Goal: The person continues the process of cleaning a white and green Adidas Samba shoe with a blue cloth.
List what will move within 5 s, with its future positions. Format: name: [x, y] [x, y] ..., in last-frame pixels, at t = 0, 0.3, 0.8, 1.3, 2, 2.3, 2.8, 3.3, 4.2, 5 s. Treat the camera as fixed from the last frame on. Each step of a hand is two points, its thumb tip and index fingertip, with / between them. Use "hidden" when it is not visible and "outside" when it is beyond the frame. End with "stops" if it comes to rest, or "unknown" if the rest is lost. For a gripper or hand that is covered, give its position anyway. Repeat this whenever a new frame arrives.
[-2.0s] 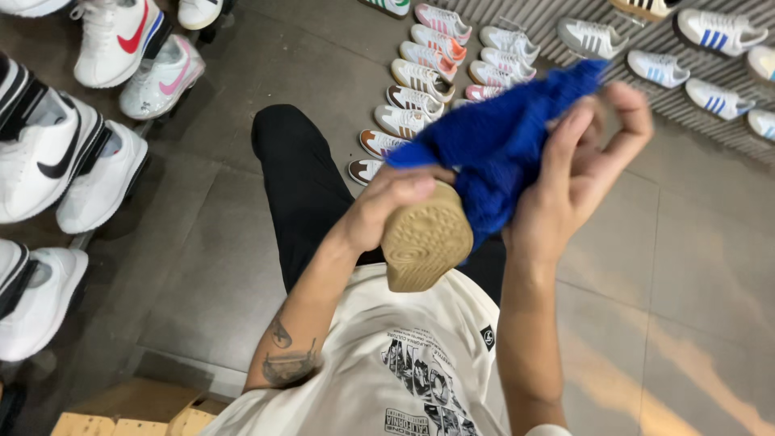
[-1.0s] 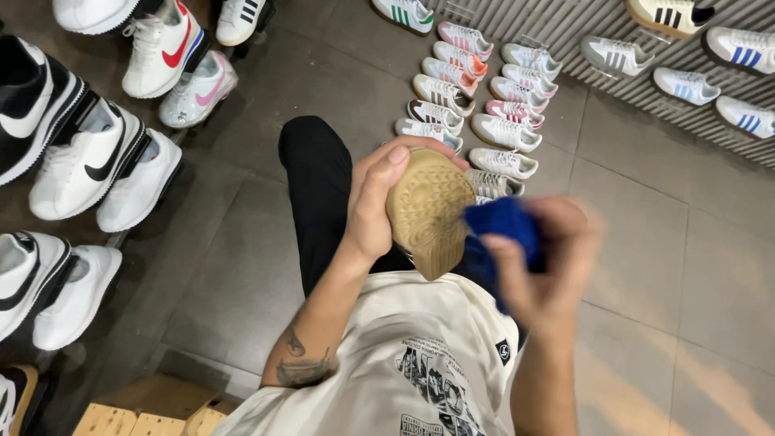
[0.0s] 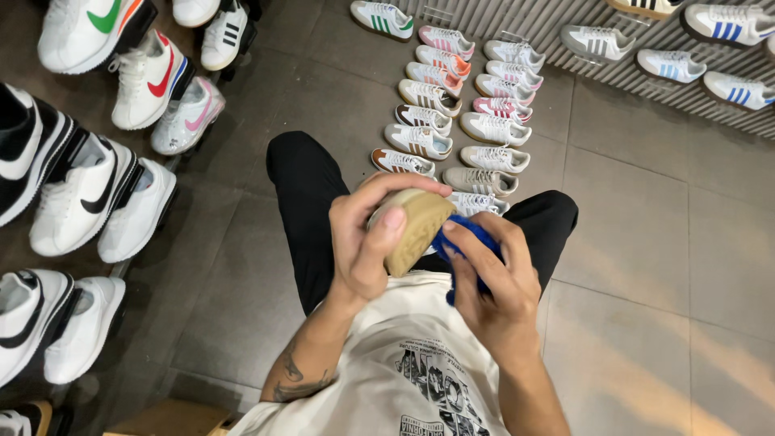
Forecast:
cream sneaker with black stripes and gum sole: [415, 228] [426, 228] [413, 237] [422, 228] [428, 233] [417, 211] [401, 218] [390, 216] [397, 221] [364, 222]
blue cloth: [466, 242] [460, 293] [464, 251] [463, 267] [459, 267] [412, 285] [411, 245] [394, 277] [406, 258] [412, 282]
left hand: [400, 220]/[444, 192] [410, 227]/[448, 202] [399, 249]/[435, 206] [405, 230]/[446, 201] [403, 243]/[455, 203] [368, 230]/[419, 194] [327, 229]/[394, 195] [302, 217]/[373, 182] [305, 228]/[381, 201] [234, 217]/[311, 186]
right hand: [460, 249]/[447, 233] [461, 259]/[456, 243] [461, 264]/[455, 241] [471, 260]/[464, 234] [461, 230]/[486, 221] [407, 255]/[430, 252] [398, 242]/[421, 254] [398, 251]/[414, 260] [387, 251]/[405, 239] [435, 221]/[443, 221]

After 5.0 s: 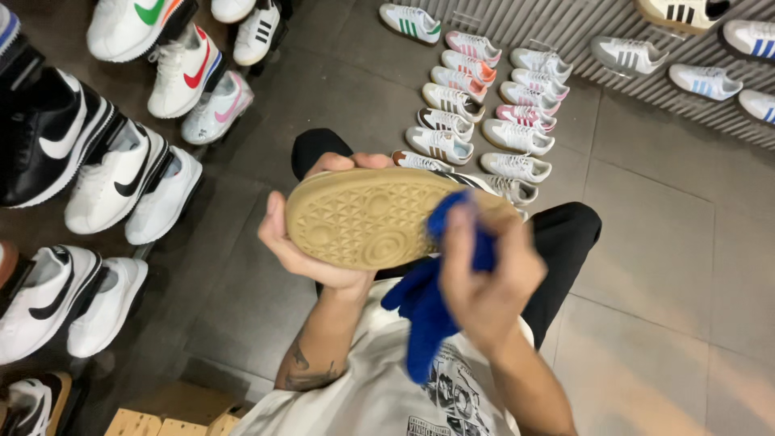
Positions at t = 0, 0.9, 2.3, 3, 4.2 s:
cream sneaker with black stripes and gum sole: [397, 218] [414, 208] [435, 220] [431, 213] [460, 223]
blue cloth: [438, 281] [432, 291] [460, 304] [448, 274] [500, 253]
left hand: [272, 205]/[349, 179] [305, 188]/[374, 163] [386, 231]/[440, 190] [365, 220]/[427, 184] [390, 236]/[455, 200]
right hand: [466, 221]/[473, 222] [419, 271]/[436, 246] [469, 260]/[486, 248] [437, 264]/[450, 249] [511, 221]/[525, 206]

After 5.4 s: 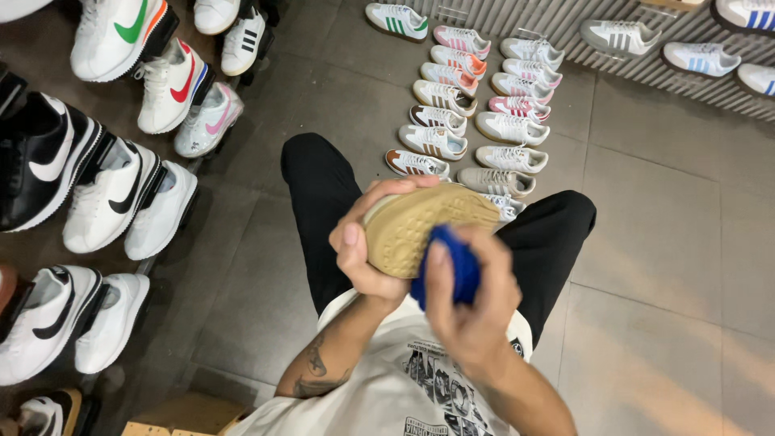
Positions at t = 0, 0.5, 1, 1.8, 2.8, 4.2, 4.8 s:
cream sneaker with black stripes and gum sole: [424, 224] [398, 220] [391, 228] [409, 208] [372, 198] [443, 179] [410, 160]
blue cloth: [451, 266] [424, 274] [457, 278] [416, 253] [481, 279] [485, 258] [499, 243]
left hand: [354, 236]/[417, 202] [319, 229]/[381, 189] [298, 219]/[374, 191] [358, 227]/[418, 191] [214, 224]/[251, 183] [291, 140]/[339, 107] [281, 135]/[320, 121]
right hand: [439, 262]/[459, 240] [427, 246]/[444, 222] [470, 216]/[490, 196] [406, 236]/[427, 216] [554, 228]/[494, 183] [545, 249]/[572, 177] [532, 227]/[563, 160]

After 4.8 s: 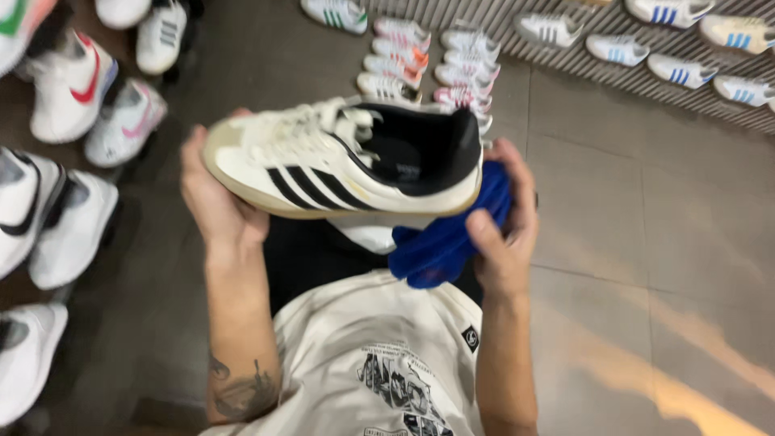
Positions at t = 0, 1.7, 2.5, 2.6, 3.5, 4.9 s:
cream sneaker with black stripes and gum sole: [349, 161] hidden [431, 218] [431, 222] [434, 148] outside
blue cloth: [448, 240] [380, 222] hidden hidden [383, 211] [383, 211]
right hand: [476, 225]/[503, 153] [383, 210]/[376, 203] [500, 265]/[502, 214] [474, 270]/[502, 215] [450, 136]/[447, 134] outside

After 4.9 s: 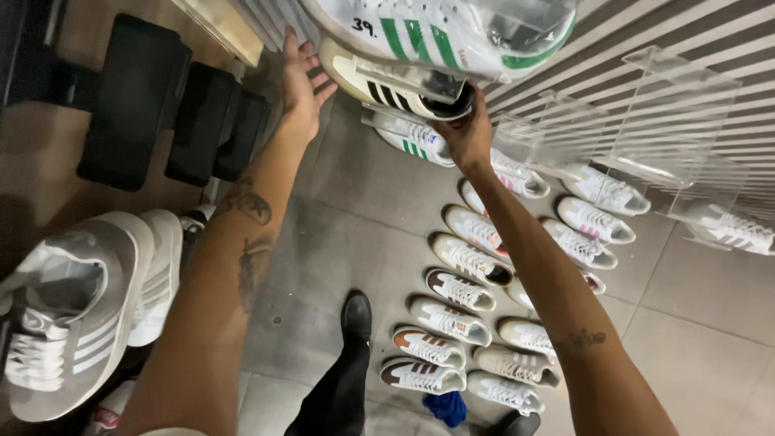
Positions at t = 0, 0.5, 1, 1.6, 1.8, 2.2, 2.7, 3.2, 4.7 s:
white sneaker with green stripes: [414, 139] [414, 139] [414, 139] [414, 139] [417, 142] [415, 205] outside outside outside
left hand: [286, 37]/[318, 43] [292, 59]/[296, 45] [465, 357]/[472, 365] [476, 399]/[470, 397] [458, 380]/[447, 374] [473, 412]/[467, 399] outside/[456, 423] outside outside
right hand: [425, 125]/[463, 82] [434, 124]/[468, 77] [437, 317]/[442, 287] [429, 188]/[435, 180] [447, 180]/[446, 158] [438, 252]/[438, 242] outside outside outside

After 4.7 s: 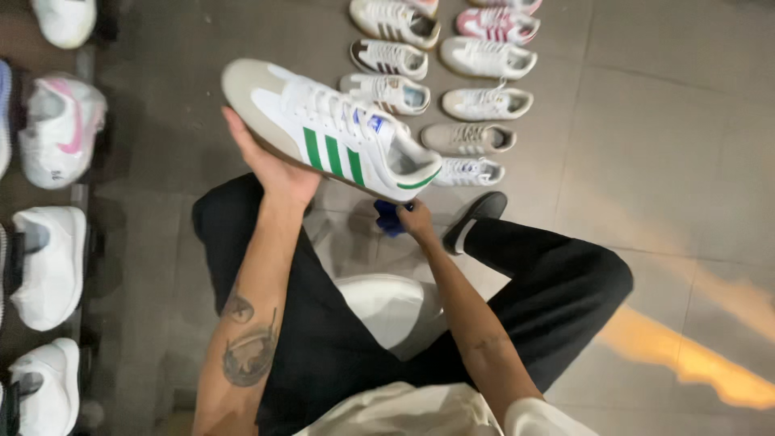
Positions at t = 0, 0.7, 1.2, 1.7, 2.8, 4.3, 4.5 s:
blue cloth: [390, 218] [555, 215] [730, 310] [413, 318] [419, 322] [360, 346] [366, 335]
white sneaker with green stripes: [329, 131] outside outside outside outside outside outside
left hand: [225, 122]/[280, 96] outside/[294, 394] outside/[325, 396] outside outside/[299, 417] [318, 393]/outside outside/[253, 368]
right hand: [391, 207]/[400, 198] [565, 422]/[657, 393] outside outside outside outside outside

